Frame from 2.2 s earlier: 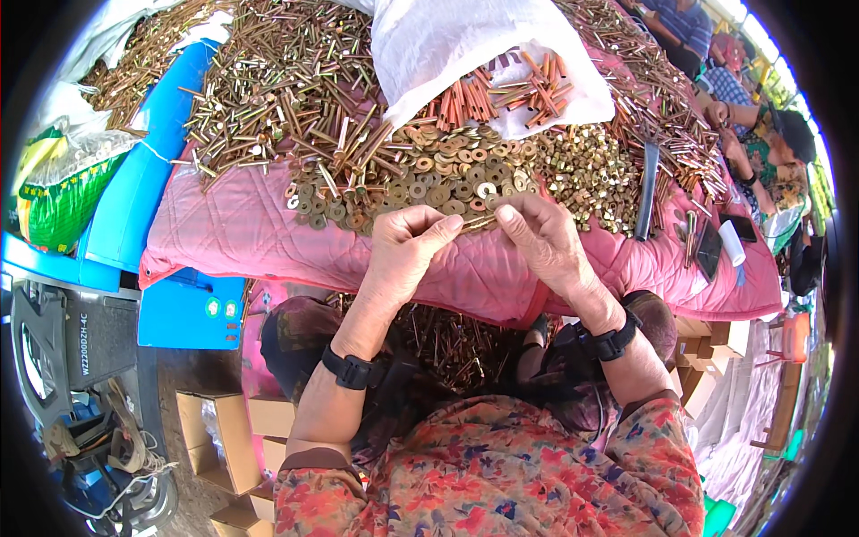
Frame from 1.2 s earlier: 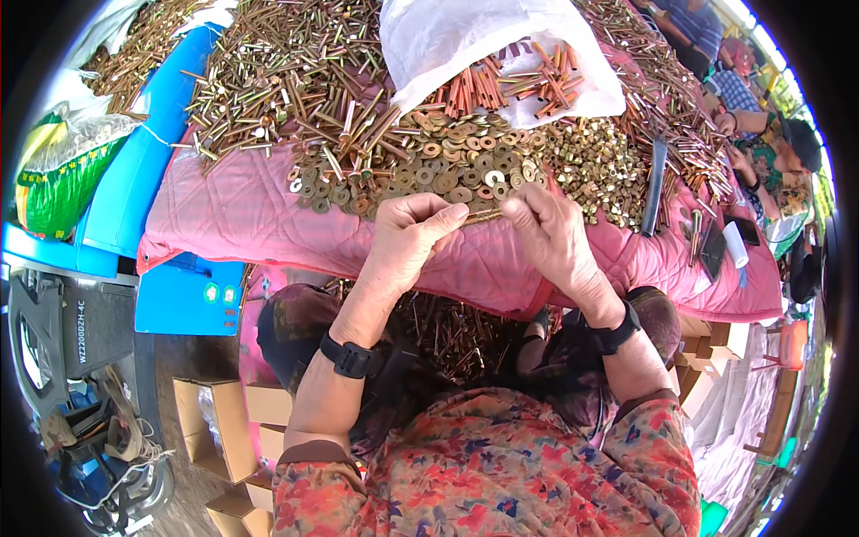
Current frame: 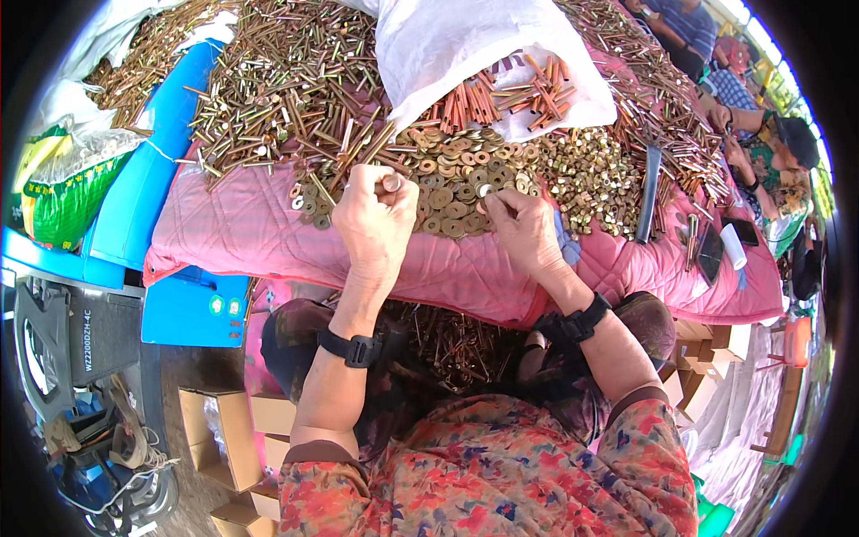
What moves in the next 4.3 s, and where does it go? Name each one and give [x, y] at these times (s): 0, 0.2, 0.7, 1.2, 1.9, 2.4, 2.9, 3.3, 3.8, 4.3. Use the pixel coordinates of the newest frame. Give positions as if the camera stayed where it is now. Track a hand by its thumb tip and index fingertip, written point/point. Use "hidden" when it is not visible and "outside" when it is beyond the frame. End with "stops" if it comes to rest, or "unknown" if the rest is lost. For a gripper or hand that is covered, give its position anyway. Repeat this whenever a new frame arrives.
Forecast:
brass anchor bolt: [391, 183] [450, 189] [477, 207] [436, 201] [433, 193] [450, 226] [470, 260] [473, 220] stops
copper-coloured sleeve: hidden hidden hidden hidden [496, 169] [503, 209] [475, 258] [467, 224] stops
brass washer: [483, 207] [488, 191] [496, 183] hidden hidden hidden hidden hidden hidden hidden
small brass nut: hidden hidden hidden hidden hidden hidden hidden hidden [506, 196] [495, 210]
left hand: [396, 182]/[388, 178] [423, 197]/[414, 199] [462, 219]/[470, 217] [425, 201]/[438, 205] [415, 202]/[421, 209] [426, 212]/[433, 214] [462, 212]/[476, 238] [465, 215]/[461, 221] [458, 217]/[453, 224] [459, 217]/[453, 223]
right hand: [491, 202]/[492, 203] [497, 187]/[487, 194] [502, 184]/[497, 174] [489, 123]/[500, 112] [536, 168]/[526, 158] [532, 207]/[523, 201] [510, 244]/[504, 243] [548, 197]/[551, 187] [515, 199]/[498, 187] [501, 221]/[494, 201]

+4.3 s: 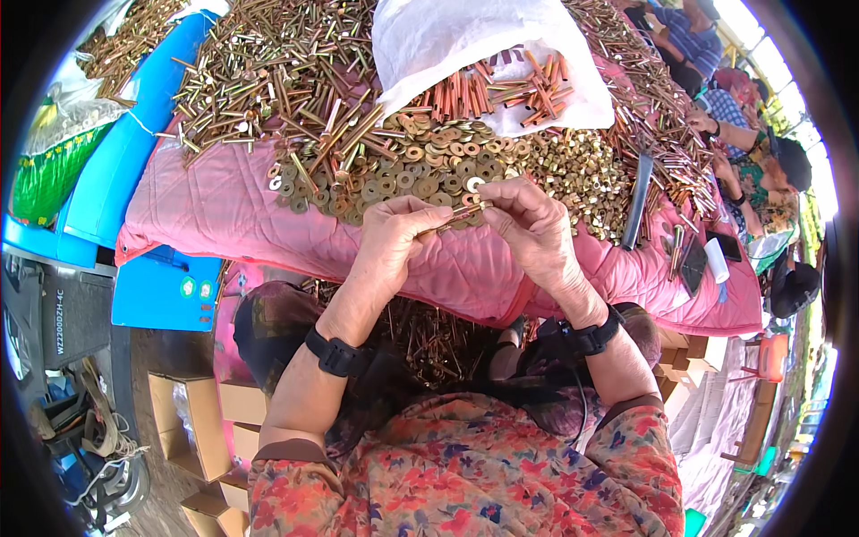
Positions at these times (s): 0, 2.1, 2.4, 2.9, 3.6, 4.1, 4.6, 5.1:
brass anchor bolt: hidden [373, 164] [432, 180] [459, 194] [454, 201] [427, 190] [444, 196] [441, 205]
copper-coloured sleeve: hidden hidden hidden hidden hidden [526, 102] [508, 163] [444, 187]
left hand: [444, 209]/[437, 214] [367, 177]/[360, 169] [405, 197]/[411, 194] [436, 209]/[442, 207] [432, 214]/[442, 223] [408, 199]/[416, 206] [411, 204]/[415, 216] [428, 198]/[443, 203]
right hand: [488, 216]/[482, 195] [486, 189]/[485, 174] [493, 183]/[501, 184] [494, 179]/[499, 183] [466, 211]/[469, 205] [530, 119]/[538, 111] [495, 172]/[487, 168] [450, 219]/[463, 218]

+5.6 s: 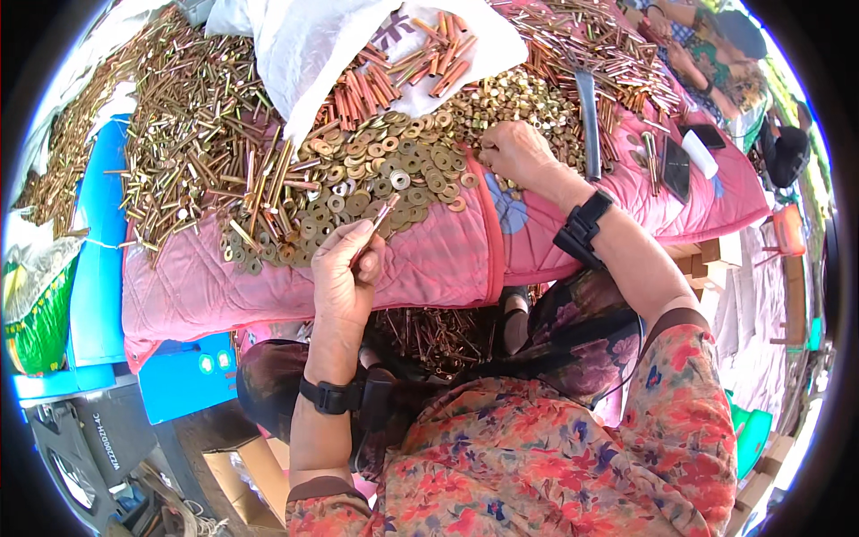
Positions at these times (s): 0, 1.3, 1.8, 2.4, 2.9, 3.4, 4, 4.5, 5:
brass anchor bolt: [374, 224] [390, 226] [393, 228] [398, 231] [397, 238] [403, 241] [388, 243] hidden hidden
brass anchor bolt: [244, 236] [244, 236] [244, 236] [244, 236] [244, 236] [244, 236] [244, 236] [245, 228] [245, 218]
copper-coloured sleeve: [369, 232] [392, 224] [395, 226] [399, 228] [400, 236] [406, 239] [391, 241] hidden hidden
small brass nut: hidden [415, 201] [420, 204] [424, 206] [423, 218] [429, 226] [412, 227] hidden hidden
left hand: [358, 224]/[365, 226] [382, 226]/[380, 231] [381, 229]/[383, 237] [383, 229]/[386, 237] [387, 232]/[390, 238] [389, 238]/[388, 246] [381, 242]/[383, 250] [251, 253]/[248, 225] [252, 218]/[245, 208]
right hand: [487, 151]/[495, 152] [424, 202]/[406, 186] [428, 208]/[409, 187] [426, 212]/[413, 190] [424, 212]/[406, 160] [418, 217]/[404, 165] [408, 223]/[396, 172] [409, 180]/[401, 169] [418, 162]/[424, 158]

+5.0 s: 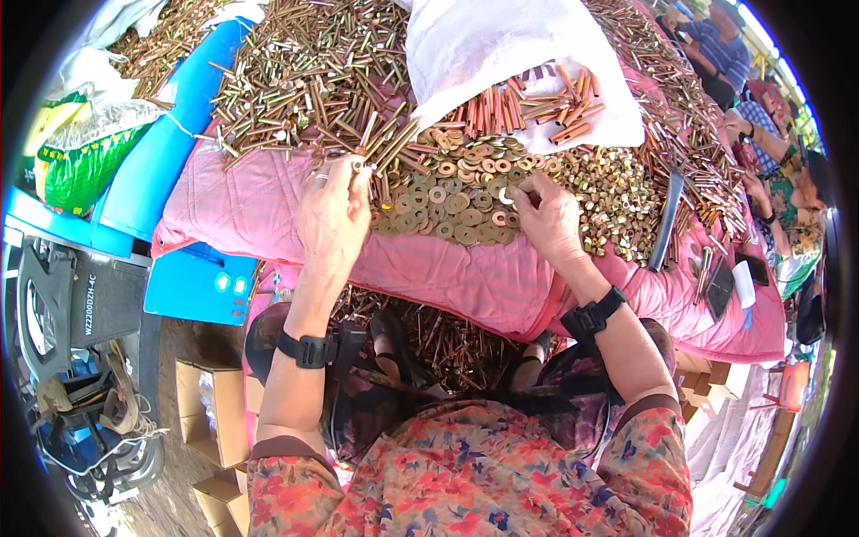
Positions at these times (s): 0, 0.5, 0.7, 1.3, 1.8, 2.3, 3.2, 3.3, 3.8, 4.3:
brass anchor bolt: [357, 168] [484, 214] [486, 209] [489, 214] [478, 207] [469, 203] [476, 210] [480, 207] [490, 217] [469, 237]
copper-coloured sleeve: hidden hidden hidden hidden hidden [574, 116] [539, 179] [534, 188] [543, 193] [523, 209]
left hand: [361, 171]/[358, 159] [482, 216]/[485, 213] [482, 210]/[484, 208] [483, 210]/[482, 210] [471, 208]/[468, 211] [464, 208]/[461, 210] [468, 209]/[470, 208] [469, 211]/[471, 211] [479, 221]/[479, 217] [461, 210]/[474, 208]
right hand: [519, 193]/[526, 192] [509, 209]/[513, 204] [521, 203]/[523, 201] [517, 209]/[524, 207] [541, 164]/[536, 153] [565, 153]/[554, 143] [503, 226]/[505, 209] [517, 208]/[521, 193] [536, 194]/[549, 173] [519, 210]/[530, 191]

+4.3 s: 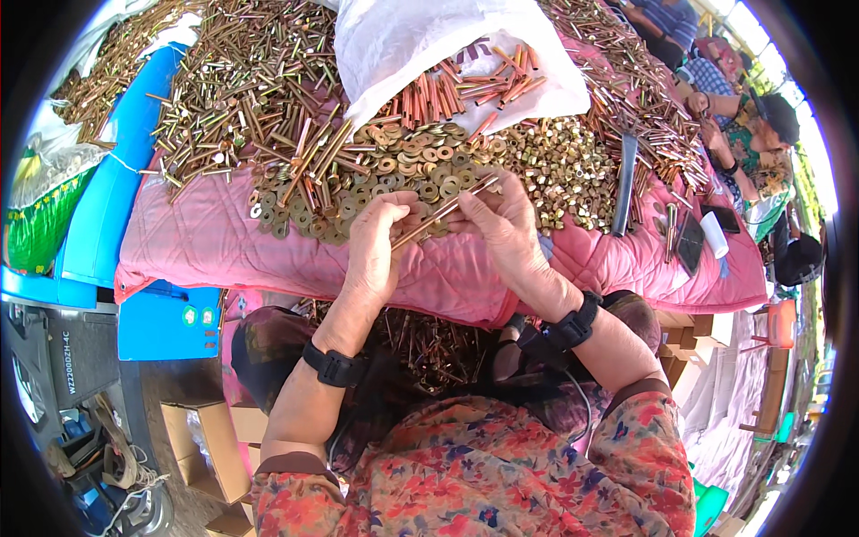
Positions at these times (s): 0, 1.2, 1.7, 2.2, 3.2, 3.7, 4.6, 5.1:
brass anchor bolt: [417, 231] [418, 207] [417, 211] [419, 215] [425, 227] [458, 275] hidden hidden
brass anchor bolt: hidden hidden hidden hidden hidden hidden [351, 201] [436, 204]
copper-coloured sleeve: [470, 193] [412, 212] [412, 214] [414, 217] [427, 225] [458, 275] hidden hidden
small brass nut: hidden [459, 180] [460, 185] [446, 202] [451, 216] hidden hidden hidden
left hand: [405, 205]/[419, 200] [405, 206]/[407, 211] [405, 208]/[406, 212] [408, 214]/[406, 217] [417, 223]/[417, 221] [440, 267]/[433, 272] [342, 214]/[354, 209] [425, 212]/[430, 220]
right hand: [465, 195]/[475, 174] [467, 183]/[458, 173] [468, 185]/[457, 176] [453, 209]/[444, 194] [455, 209]/[455, 154] [453, 222]/[469, 239] [453, 206]/[456, 203] [462, 185]/[459, 182]

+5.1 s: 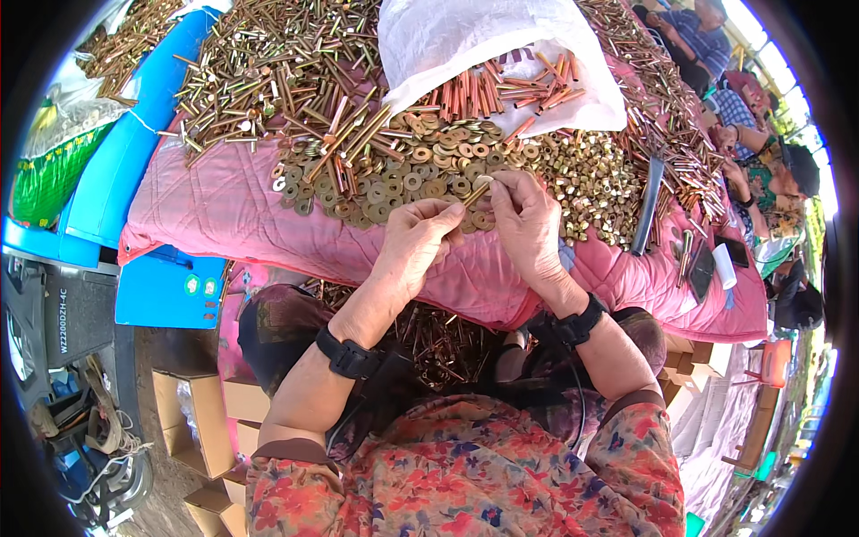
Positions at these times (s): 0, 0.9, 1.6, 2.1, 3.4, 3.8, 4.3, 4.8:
brass anchor bolt: [470, 200] [444, 188] [448, 226] [460, 209] [451, 210] [445, 216] [456, 218] [458, 225]
copper-coloured sleeve: [519, 129] [512, 134] [473, 210] [454, 213] [445, 213] [437, 222] [453, 220] [465, 224]
small brass nut: hidden hidden hidden hidden hidden [534, 172] [483, 211] [484, 218]
left hand: [459, 206]/[461, 215] [431, 194]/[436, 200] [450, 198]/[453, 203] [451, 206]/[448, 212] [443, 206]/[439, 214] [440, 208]/[438, 217] [450, 215]/[448, 215] [455, 223]/[454, 221]
right hand: [498, 185]/[494, 182] [519, 131]/[522, 119] [490, 198]/[484, 194] [543, 173]/[533, 161] [548, 196]/[543, 177] [534, 178]/[537, 170] [488, 210]/[485, 213] [488, 218]/[483, 176]

